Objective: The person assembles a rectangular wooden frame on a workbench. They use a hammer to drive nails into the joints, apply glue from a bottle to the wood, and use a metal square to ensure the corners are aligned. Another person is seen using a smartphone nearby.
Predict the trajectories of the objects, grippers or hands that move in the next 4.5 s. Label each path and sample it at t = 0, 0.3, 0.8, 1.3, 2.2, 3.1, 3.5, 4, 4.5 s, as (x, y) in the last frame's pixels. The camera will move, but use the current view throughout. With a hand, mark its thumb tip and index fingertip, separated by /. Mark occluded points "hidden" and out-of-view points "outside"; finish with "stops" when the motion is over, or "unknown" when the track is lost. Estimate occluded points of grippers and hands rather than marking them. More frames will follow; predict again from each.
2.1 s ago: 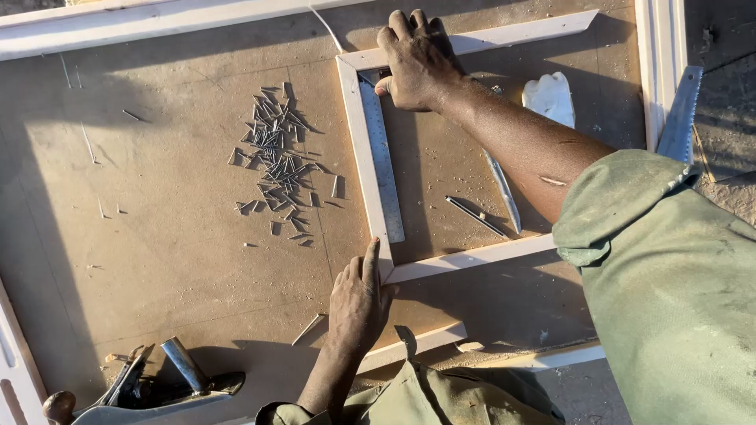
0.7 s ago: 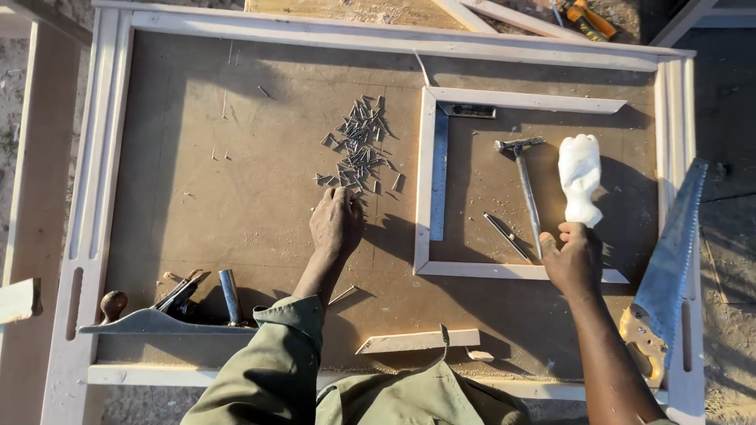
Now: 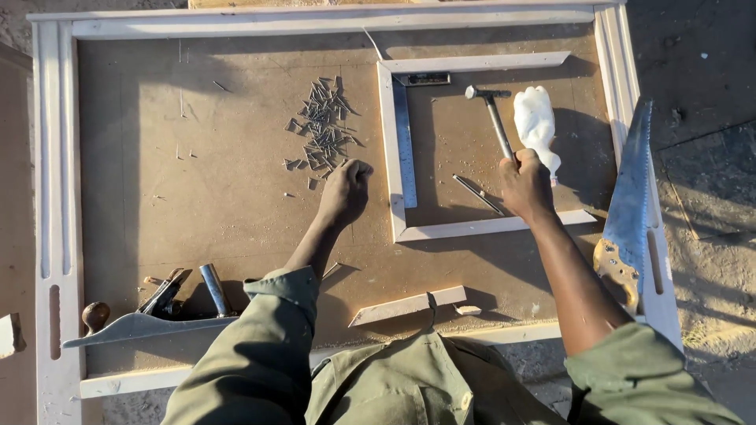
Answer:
metal hammer: (497, 125) (481, 198) (481, 211) (507, 217) (436, 248) (439, 237) (442, 248) (429, 238) (458, 235)
left hand: (367, 174)/(368, 174) (352, 211)/(354, 208) (352, 165)/(358, 162) (374, 203)/(373, 200) (403, 217)/(400, 215) (402, 217)/(399, 216) (426, 150)/(415, 121) (427, 146)/(420, 116) (427, 148)/(419, 116)
right hand: (509, 161)/(512, 165) (487, 238)/(476, 257) (493, 248)/(482, 272) (489, 266)/(479, 280) (453, 283)/(448, 311) (451, 271)/(449, 294) (454, 285)/(458, 314) (442, 268)/(454, 293) (457, 265)/(454, 301)

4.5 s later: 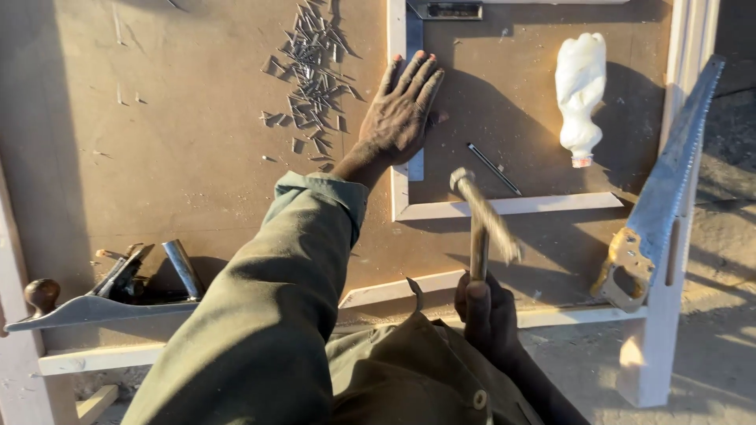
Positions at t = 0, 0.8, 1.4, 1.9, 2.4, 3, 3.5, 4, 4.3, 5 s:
metal hammer: (480, 242) (459, 218) (468, 214) (453, 200) (448, 156) (435, 128) (422, 135) (461, 105) (439, 127) (439, 191)
long steel nail: (321, 257) (321, 257) (321, 257) (321, 257) hidden hidden hidden hidden hidden (338, 243)
left hand: (446, 114)/(441, 68) (363, 131)/(357, 118) (364, 136)/(356, 90) (367, 90)/(363, 82) (401, 106)/(399, 102) (401, 111)/(398, 107) (400, 153)/(376, 81) (401, 157)/(374, 84) (388, 156)/(370, 99) (329, 256)/(320, 251)
right hand: (475, 282)/(464, 313) (469, 266)/(462, 301) (472, 260)/(459, 302) (460, 245)/(450, 293) (459, 206)/(451, 246) (446, 182)/(439, 219) (436, 181)/(438, 220) (461, 172)/(443, 210) (436, 194)/(434, 236) (457, 237)/(443, 266)

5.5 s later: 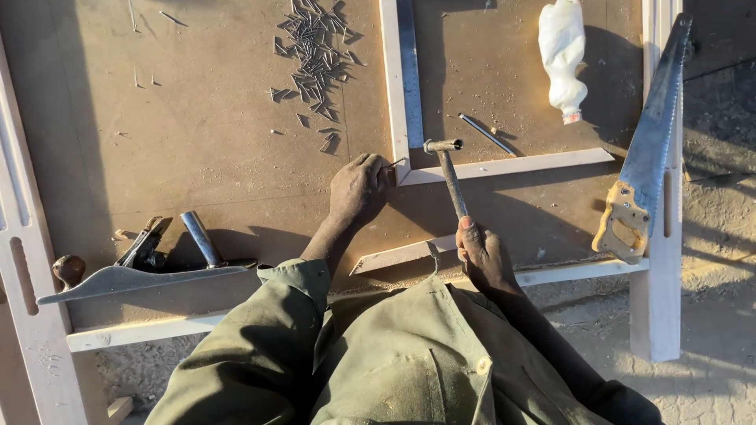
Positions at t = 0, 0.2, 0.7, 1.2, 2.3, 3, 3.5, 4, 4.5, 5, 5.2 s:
metal hammer: (451, 181) (462, 179) (453, 125) (445, 84) (442, 43) (439, 7) (512, 61) (518, 72) (525, 82) stops
metal try square: (410, 65) (410, 65) (410, 65) (410, 65) (410, 65) (410, 65) (410, 65) (432, 55) (453, 44) (665, 90) (546, 91)
long steel nail: (395, 163) (395, 162) (391, 86) (390, 82) outside (387, 11) (340, 87) (345, 109) (340, 120) stops
left hand: (386, 172)/(385, 173) (386, 171)/(384, 170) (383, 95)/(385, 94) (380, 90)/(386, 86) (367, 6)/(379, 3) (364, 3)/(377, 3) (327, 84)/(330, 82) (334, 113)/(340, 104) (344, 123)/(334, 101) (474, 224)/(484, 200) (458, 200)/(470, 170)
right hand: (465, 218)/(457, 249) (467, 226)/(462, 255) (466, 167)/(461, 208) (453, 128)/(449, 177) (444, 75)/(449, 118) (445, 37)/(455, 78) (514, 85)/(530, 88) unknown

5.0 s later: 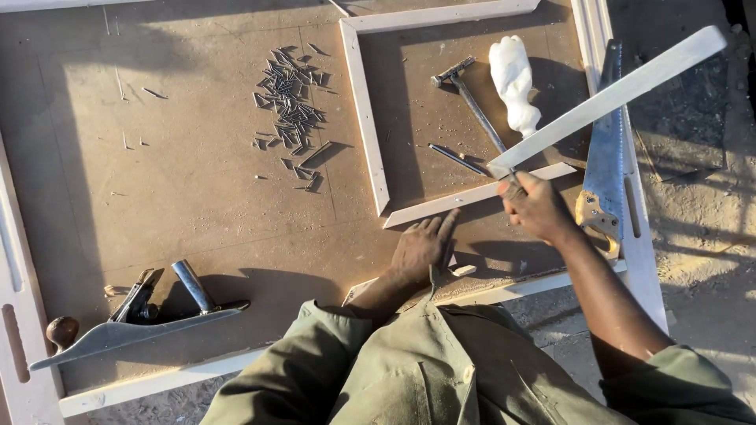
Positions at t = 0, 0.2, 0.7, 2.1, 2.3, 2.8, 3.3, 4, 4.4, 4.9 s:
metal try square: (597, 109) (497, 119) (393, 131) (382, 125) (386, 128) (417, 105) (429, 99) (459, 123) (394, 168) (453, 174)
long mitered wooden strip: (480, 194) (468, 198) (492, 190) (499, 187) (502, 189) (491, 188) stops
left hand: (450, 244)/(456, 221) (434, 223)/(441, 194) (407, 229)/(396, 227) (422, 218)/(411, 204) (420, 219)/(410, 207) (418, 218)/(407, 205) (413, 219)/(405, 207) (444, 180)/(430, 170) (310, 153)/(313, 147) (401, 140)/(397, 136)
right hand: (499, 182)/(504, 198) (459, 190)/(465, 194) (423, 177)/(425, 178) (390, 176)/(409, 154) (395, 169)/(409, 163) (419, 141)/(422, 145) (441, 137)/(445, 140) (447, 140)/(454, 152) (456, 198)/(461, 204) (471, 150)/(462, 143)

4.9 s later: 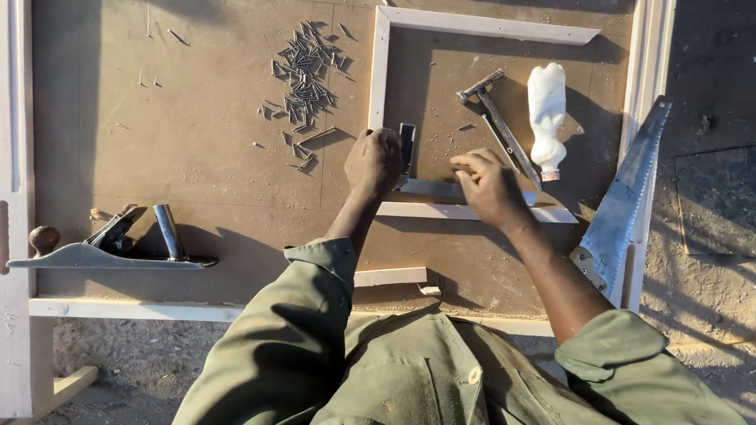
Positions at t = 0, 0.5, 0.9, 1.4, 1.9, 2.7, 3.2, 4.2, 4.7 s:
metal try square: (443, 189) (455, 198) (413, 196) (452, 202) stops
white plastic glue bottle: (547, 118) (547, 118) (547, 118) (547, 118) (547, 118) (547, 118) (547, 118) (606, 80) (658, 63)
long mitered wooden strip: (470, 213) (472, 216) (483, 216) (469, 214) (466, 223) (470, 212) (451, 244) (368, 206) (414, 243)
left hand: (394, 141)/(394, 136) (370, 219)/(357, 202) (374, 218)/(360, 190) (382, 211)/(363, 189) (383, 207)/(366, 192) (387, 217)/(365, 199) (466, 259)/(453, 273) (367, 197)/(384, 190) (401, 228)/(415, 222)
right hand: (461, 170)/(455, 160) (390, 189)/(399, 190) (414, 197)/(418, 198) (481, 217)/(489, 203) (467, 213)/(484, 208) (505, 228)/(511, 211) (510, 267)/(513, 259) (603, 75)/(599, 83) (645, 71)/(678, 51)

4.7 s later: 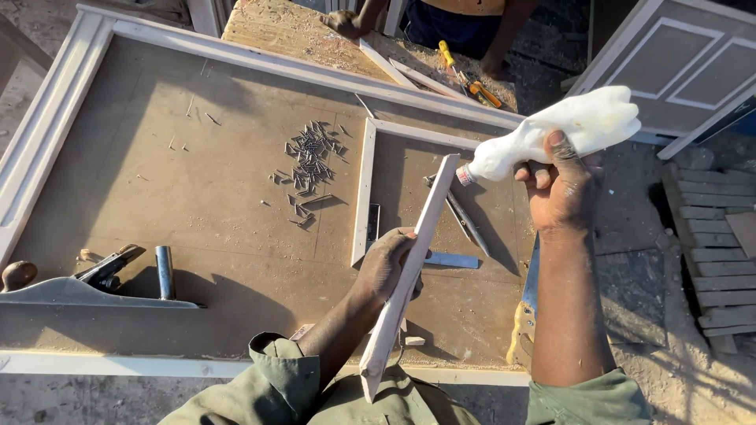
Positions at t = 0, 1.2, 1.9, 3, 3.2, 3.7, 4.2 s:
white plastic glue bottle: (555, 133) (476, 135) (475, 139) (422, 248) (422, 220) (462, 237) (525, 206)
long mitered wooden strip: (410, 274) (383, 261) (385, 267) (389, 228) (394, 229) (365, 214) (315, 193)
left hand: (416, 235)/(423, 235) (385, 227)/(395, 230) (390, 225)/(397, 226) (384, 198)/(398, 198) (386, 199)/(400, 200) (356, 182)/(371, 183) (298, 170)/(314, 180)
right hand: (550, 137)/(563, 130) (465, 144)/(477, 129) (461, 145)/(476, 125) (404, 265)/(434, 236) (408, 244)/(436, 218) (460, 251)/(475, 231) (540, 202)/(531, 209)

